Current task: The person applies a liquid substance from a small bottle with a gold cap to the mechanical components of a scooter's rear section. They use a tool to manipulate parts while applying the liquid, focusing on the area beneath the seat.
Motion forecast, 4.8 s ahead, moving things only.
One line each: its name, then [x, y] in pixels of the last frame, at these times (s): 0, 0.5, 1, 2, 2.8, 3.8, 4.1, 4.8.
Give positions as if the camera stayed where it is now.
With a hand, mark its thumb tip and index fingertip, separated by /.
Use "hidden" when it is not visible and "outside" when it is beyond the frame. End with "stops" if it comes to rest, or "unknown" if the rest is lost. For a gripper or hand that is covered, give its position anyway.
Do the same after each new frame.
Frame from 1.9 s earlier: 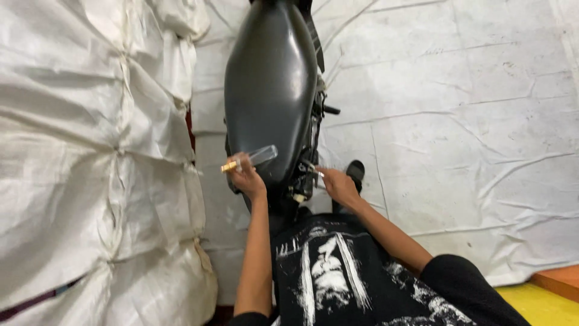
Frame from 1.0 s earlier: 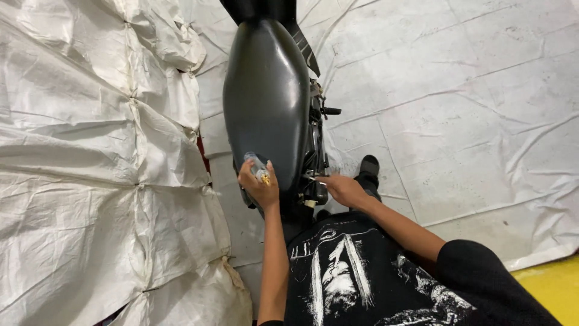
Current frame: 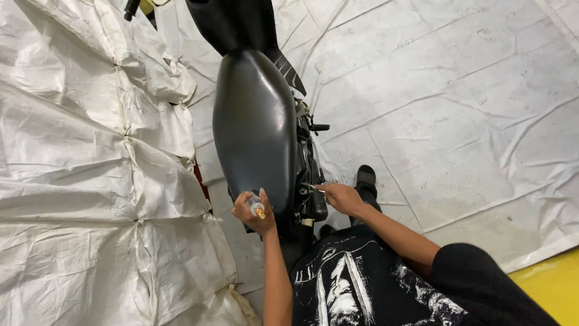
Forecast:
clear spray bottle with gold cap: [256, 206] [233, 190] [228, 182] [226, 179] [223, 175] [209, 177] [217, 186] [211, 185]
small toothbrush-like brush: [315, 188] [317, 191] [314, 188] [304, 192] [306, 198] stops
left hand: [265, 188]/[253, 195] [252, 180]/[245, 188] [245, 177]/[237, 185] [239, 176]/[226, 181] [240, 173]/[231, 181] [228, 170]/[224, 179] [239, 175]/[231, 184] [233, 175]/[225, 185]
right hand: [327, 192]/[315, 184] [327, 195]/[316, 186] [325, 192]/[313, 187] [318, 200]/[308, 192] [318, 203]/[313, 200] [320, 202]/[309, 198] [321, 206]/[309, 199] [318, 209]/[309, 198]

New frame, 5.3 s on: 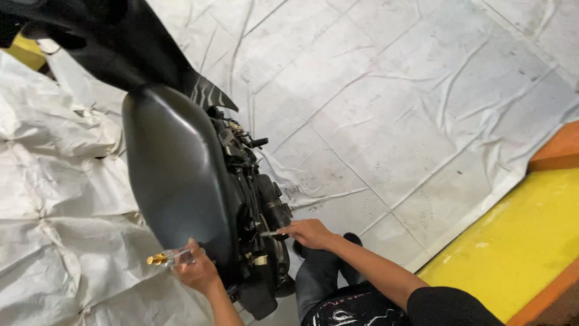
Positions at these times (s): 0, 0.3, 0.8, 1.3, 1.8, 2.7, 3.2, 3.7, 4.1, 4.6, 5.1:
clear spray bottle with gold cap: [173, 258] [177, 254] [180, 261] [176, 263] [179, 262] [176, 264] [179, 267] [196, 270] [200, 276] [198, 280] [200, 284]
small toothbrush-like brush: [273, 234] [271, 228] [270, 228] [268, 232] [271, 241] [267, 236] [259, 233] [268, 230] [267, 224] [269, 218] [269, 207]
left hand: [192, 239]/[191, 250] [196, 235]/[196, 246] [198, 242]/[189, 250] [197, 242]/[191, 252] [197, 241]/[196, 251] [199, 243]/[192, 252] [199, 247]/[195, 254] [208, 253]/[203, 261] [211, 257]/[203, 267] [210, 260]/[204, 270] [212, 265]/[207, 273]
right hand: [294, 234]/[279, 231] [291, 237]/[282, 235] [288, 227]/[273, 225] [287, 232]/[273, 229] [291, 237]/[275, 238] [286, 229]/[268, 232] [280, 229]/[263, 231] [284, 227]/[270, 225] [283, 222]/[269, 221] [277, 212]/[276, 214] [278, 199]/[275, 199]

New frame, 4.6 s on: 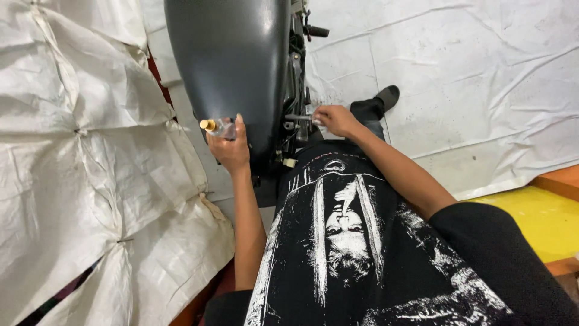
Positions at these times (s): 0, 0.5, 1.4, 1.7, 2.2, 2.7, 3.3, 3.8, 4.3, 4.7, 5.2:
clear spray bottle with gold cap: [219, 128] [218, 133] [219, 133] [220, 133] [224, 134] [221, 135] [221, 140] [229, 139] stops
small toothbrush-like brush: [303, 118] [303, 109] [296, 120] [295, 125] [300, 131] [303, 117] [301, 118] [298, 131] [300, 121] [299, 126] [306, 120]
left hand: [241, 117]/[229, 122] [240, 123]/[228, 128] [240, 125]/[226, 133] [241, 126]/[227, 135] [245, 128]/[230, 137] [241, 129]/[230, 141] [242, 133]/[231, 143] [249, 133]/[237, 145] [247, 130]/[234, 140] stops
right hand: [315, 117]/[311, 119] [317, 107]/[313, 106] [309, 115]/[309, 115] [306, 123]/[305, 121] [307, 129]/[309, 128] [315, 114]/[317, 114] [315, 116]/[316, 113] [308, 128]/[306, 125] [310, 117]/[311, 116] [309, 123]/[311, 124] [318, 118]/[319, 118]

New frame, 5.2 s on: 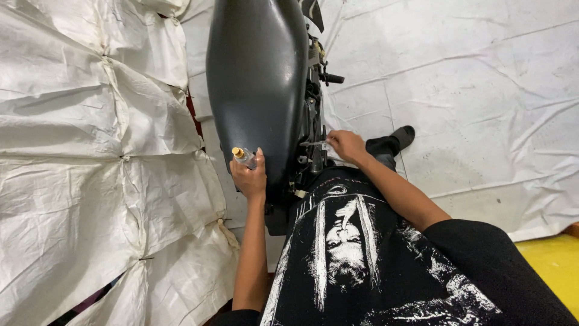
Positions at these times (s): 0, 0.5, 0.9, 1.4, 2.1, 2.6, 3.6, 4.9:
clear spray bottle with gold cap: [243, 158] [243, 157] [241, 156] [239, 154] [259, 126] [275, 137] [263, 139] [255, 132]
small toothbrush-like brush: [317, 143] [318, 140] [317, 140] [317, 138] [322, 161] [320, 143] [314, 124] [321, 122]
left hand: [261, 152]/[250, 160] [260, 152]/[249, 159] [260, 152]/[248, 157] [259, 150]/[249, 157] [269, 144]/[259, 146] [274, 151]/[268, 149] [269, 150]/[259, 154] [265, 144]/[250, 140]
right hand: [327, 141]/[328, 141] [331, 138]/[333, 139] [331, 143]/[333, 144] [325, 146]/[329, 153] [321, 156]/[320, 165] [325, 150]/[323, 161] [320, 129]/[317, 130] [325, 134]/[325, 131]

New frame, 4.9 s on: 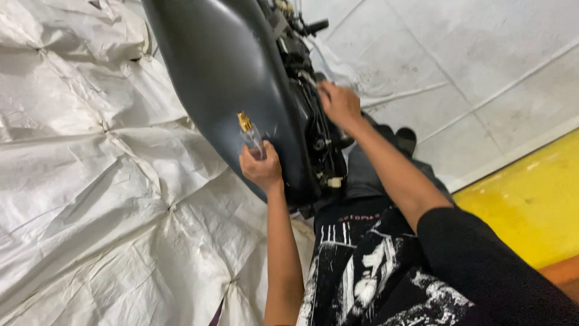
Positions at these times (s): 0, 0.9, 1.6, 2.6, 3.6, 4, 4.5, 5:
clear spray bottle with gold cap: [251, 137] [250, 139] [241, 130] [236, 133] [245, 133] [243, 135] stops
small toothbrush-like brush: [311, 81] [308, 86] [313, 89] [305, 114] [306, 121] [308, 124] [308, 116] [305, 117]
left hand: [266, 142]/[251, 146] [263, 143]/[243, 147] [259, 135]/[242, 136] [255, 140]/[236, 138] [260, 141]/[246, 146] [259, 142]/[249, 149] [258, 141]/[243, 146] [258, 144]/[238, 147]
right hand: [321, 93]/[321, 88] [322, 92]/[319, 96] [323, 98]/[318, 96] [312, 123]/[309, 121] [317, 133]/[314, 128] [317, 137]/[317, 133] [321, 129]/[318, 127] [315, 127]/[311, 119]

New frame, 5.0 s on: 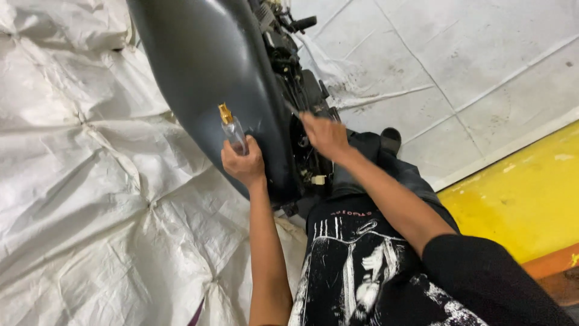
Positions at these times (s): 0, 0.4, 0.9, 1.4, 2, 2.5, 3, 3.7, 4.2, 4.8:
clear spray bottle with gold cap: [233, 129] [235, 126] [233, 129] [234, 124] [230, 127] [227, 125] [229, 126] [239, 119] [239, 111] [240, 117]
small toothbrush-like brush: [296, 112] [298, 93] [291, 82] [291, 73] [312, 106] [311, 133] [309, 138] [321, 130] [316, 130] [315, 135]
left hand: [247, 137]/[225, 139] [251, 134]/[231, 138] [248, 135]/[226, 139] [251, 131]/[230, 135] [248, 134]/[228, 138] [246, 132]/[227, 132] [247, 131]/[238, 134] [256, 129]/[244, 136] [257, 123]/[247, 130] [255, 128]/[247, 135]
right hand: [306, 123]/[302, 114] [311, 110]/[308, 98] [299, 95]/[298, 90] [298, 85]/[297, 79] [319, 121]/[317, 116] [323, 143]/[323, 141] [325, 148]/[324, 147] [335, 135]/[336, 136] [330, 135]/[330, 131] [327, 139]/[326, 134]

